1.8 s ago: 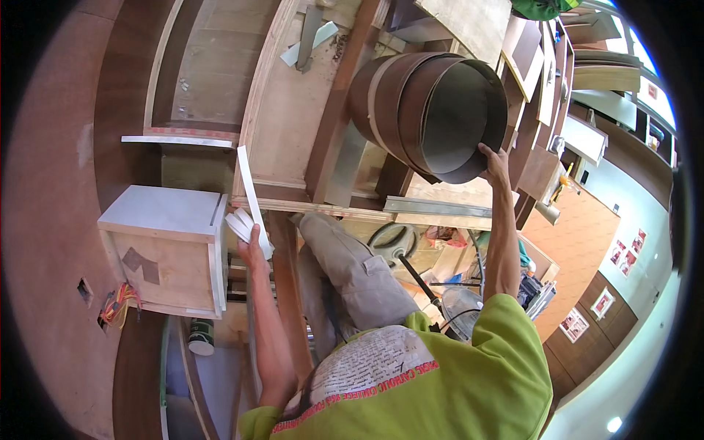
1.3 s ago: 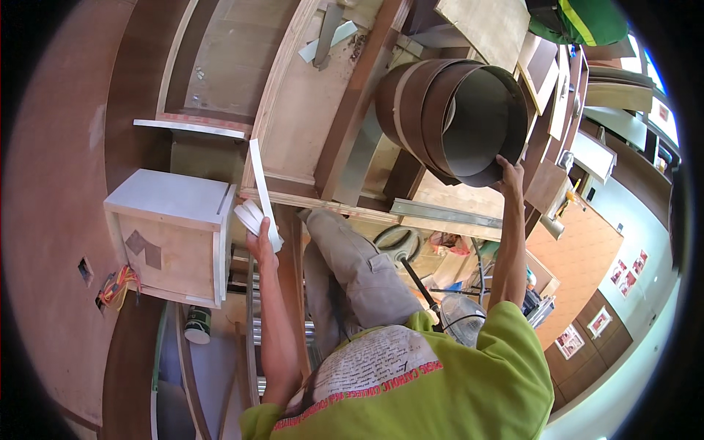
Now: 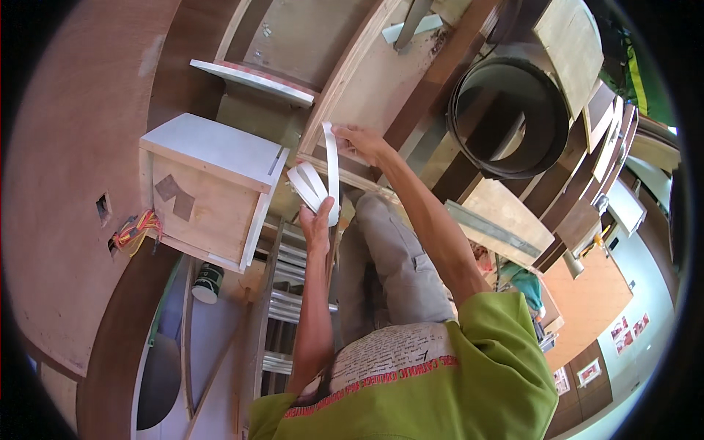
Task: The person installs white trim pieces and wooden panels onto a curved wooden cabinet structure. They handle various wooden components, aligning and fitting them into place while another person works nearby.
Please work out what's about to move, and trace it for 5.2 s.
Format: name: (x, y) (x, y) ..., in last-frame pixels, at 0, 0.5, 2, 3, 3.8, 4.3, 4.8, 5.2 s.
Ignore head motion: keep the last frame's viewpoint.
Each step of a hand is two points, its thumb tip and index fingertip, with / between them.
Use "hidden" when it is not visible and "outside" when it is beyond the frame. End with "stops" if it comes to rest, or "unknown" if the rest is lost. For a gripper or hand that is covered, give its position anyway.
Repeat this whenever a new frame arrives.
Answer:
white edge banding coil: (312, 189) (302, 116) (287, 127) stops
left hand: (330, 200)/(323, 193) (329, 123)/(311, 119) (322, 114)/(307, 117) stops
right hand: (335, 130)/(331, 132) (362, 59)/(363, 55) (353, 56)/(367, 58) (352, 56)/(364, 60) (351, 58)/(363, 61) (347, 69)/(359, 69) (347, 68)/(357, 73) (356, 57)/(364, 60)

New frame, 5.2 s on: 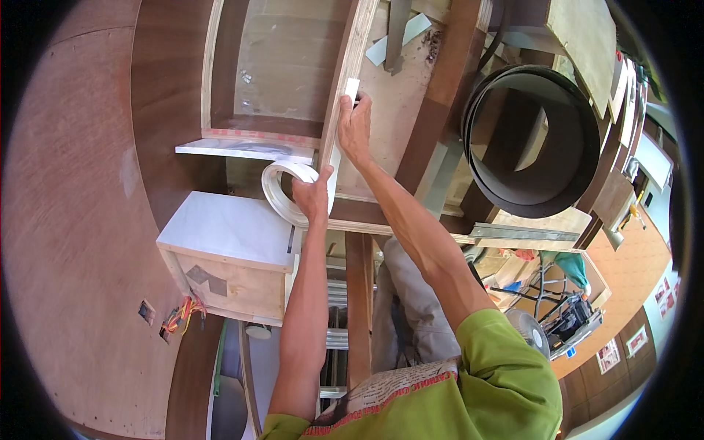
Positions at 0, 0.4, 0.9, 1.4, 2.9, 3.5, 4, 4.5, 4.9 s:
white edge banding coil: (295, 192) (292, 192) (291, 192) (295, 193) (408, 388) (412, 378) (418, 390) (417, 376) (396, 386)
left hand: (328, 169)/(312, 174) (328, 168)/(312, 173) (329, 168)/(310, 174) (327, 174)/(310, 173) (413, 367)/(403, 354) (416, 357)/(408, 345) (423, 369)/(416, 358) (420, 363)/(409, 349) (410, 367)/(401, 357)
right hand: (345, 99)/(356, 96) (346, 98)/(359, 86) (347, 98)/(361, 82) (343, 105)/(351, 108) (434, 277)/(434, 265) (456, 268)/(451, 269) (463, 297)/(459, 289) (433, 338)/(426, 328) (460, 245)/(457, 237)

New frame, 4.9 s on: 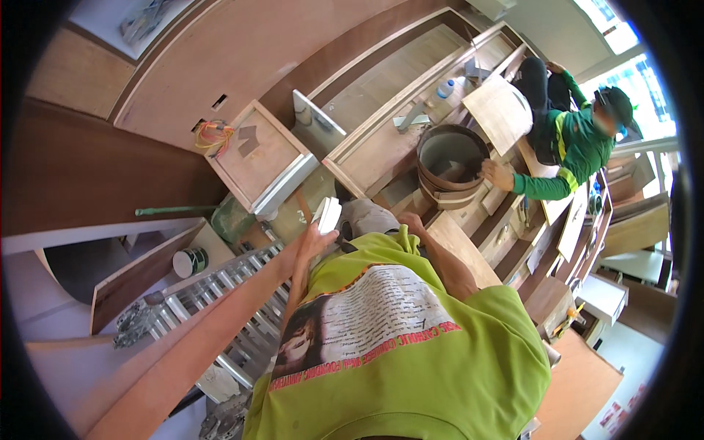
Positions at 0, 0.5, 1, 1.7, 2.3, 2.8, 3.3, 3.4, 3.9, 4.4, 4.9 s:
white edge banding coil: (327, 216) (291, 207) (262, 184) (250, 157) (253, 164) (259, 158) stops
wide brown laminate strip: (410, 172) (410, 172) (410, 172) (410, 172) (410, 172) (410, 172) (410, 172) (410, 172) (414, 187) (420, 182) (427, 182)
left hand: (337, 232)/(333, 227) (300, 209)/(302, 219) (274, 192)/(271, 197) (267, 160)/(259, 160) (271, 157)/(262, 165) (268, 160)/(256, 160) (298, 207)/(290, 204) (303, 218)/(295, 214) (324, 250)/(320, 248) (344, 206)/(343, 203) (393, 173)/(393, 169)
right hand: (398, 225)/(398, 221) (401, 233)/(399, 232) (396, 218)/(394, 217) (407, 202)/(405, 200) (401, 192)/(400, 192) (401, 200)/(400, 200) (390, 198)/(388, 195) (385, 204)/(384, 202) (392, 212)/(396, 215) (398, 208)/(400, 214) (418, 214)/(417, 222)

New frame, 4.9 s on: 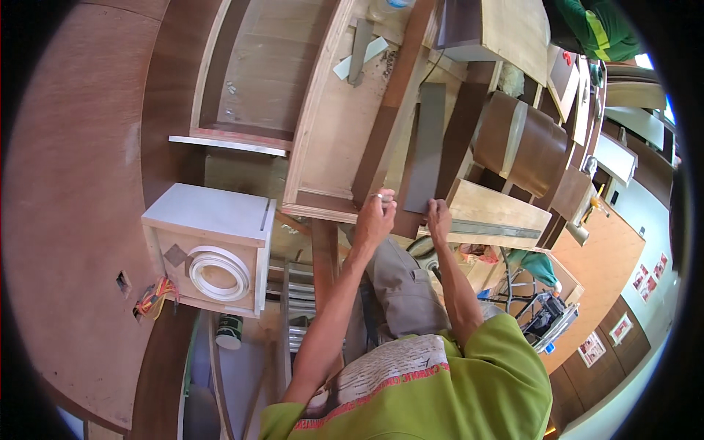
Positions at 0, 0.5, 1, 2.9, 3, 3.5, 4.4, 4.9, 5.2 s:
wide brown laminate strip: (425, 147) (405, 169) (344, 119) (330, 86) (329, 86) (329, 84) (442, 135) (423, 168) (424, 173)
left hand: (394, 203)/(390, 193) (403, 204)/(395, 190) (308, 172)/(309, 159) (302, 116)/(298, 115) (302, 117)/(298, 116) (301, 115)/(298, 115) (290, 209)/(286, 202) (314, 210)/(310, 202) (312, 243)/(307, 234)
right hand: (433, 201)/(433, 207) (387, 241)/(391, 239) (371, 145)/(363, 142) (322, 98)/(324, 100) (322, 99)/(324, 99) (321, 97)/(325, 96) (432, 163)/(437, 159) (422, 191)/(435, 184) (395, 207)/(403, 197)

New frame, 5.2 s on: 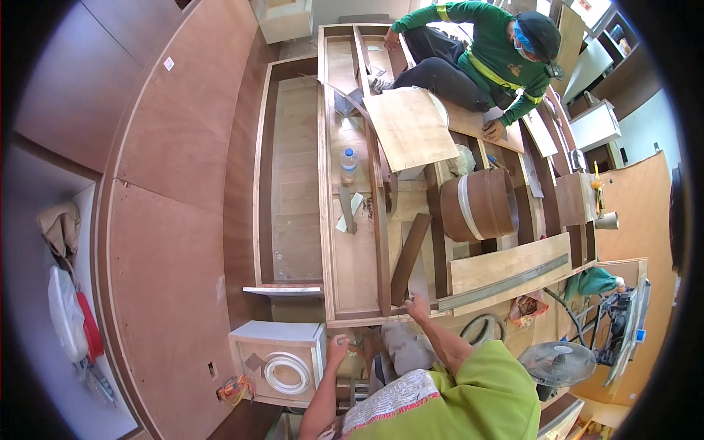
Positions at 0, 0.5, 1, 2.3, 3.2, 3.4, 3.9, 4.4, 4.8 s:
left hand: (347, 339)/(345, 336) (359, 361)/(355, 356) (369, 375)/(367, 371) (357, 359)/(355, 355) (318, 331)/(315, 324) (311, 310)/(307, 302) (267, 315)/(266, 309) (281, 313)/(283, 307) (272, 285)/(274, 281)
right hand: (407, 302)/(412, 293) (421, 308)/(423, 298) (442, 330)/(443, 320) (423, 314)/(423, 310) (421, 301)/(417, 297) (436, 304)/(433, 298) (432, 299)/(430, 290) (422, 303)/(419, 296) (412, 260)/(410, 253)

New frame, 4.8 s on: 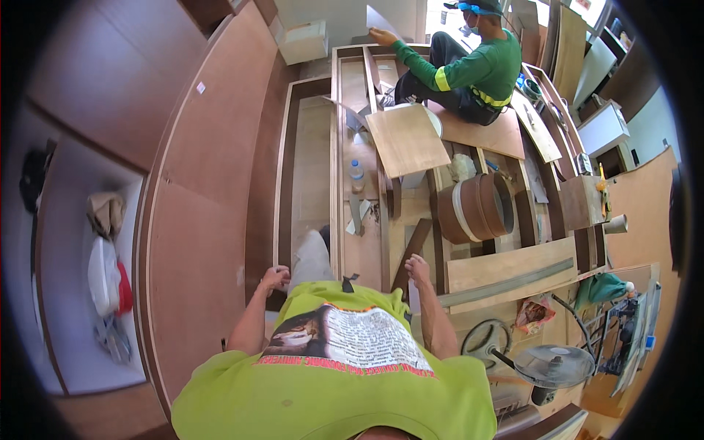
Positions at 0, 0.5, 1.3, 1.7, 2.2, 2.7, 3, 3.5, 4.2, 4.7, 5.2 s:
left hand: (287, 272)/(289, 270) (302, 187)/(304, 188) (300, 209)/(303, 210) (296, 200)/(299, 200) (261, 196)/(264, 196) (263, 184)/(265, 186) (264, 163)/(266, 167) (290, 75)/(292, 79) (332, 58)/(332, 60) (340, 55)/(339, 54) (333, 55)/(332, 56)
right hand: (412, 259)/(411, 254) (351, 226)/(353, 226) (370, 228)/(377, 230) (398, 230)/(404, 229) (371, 213)/(372, 220) (343, 172)/(344, 175) (344, 160)/(344, 163) (345, 99)/(347, 101) (330, 93)/(331, 98) (323, 73)/(324, 79) (319, 69)/(319, 74)

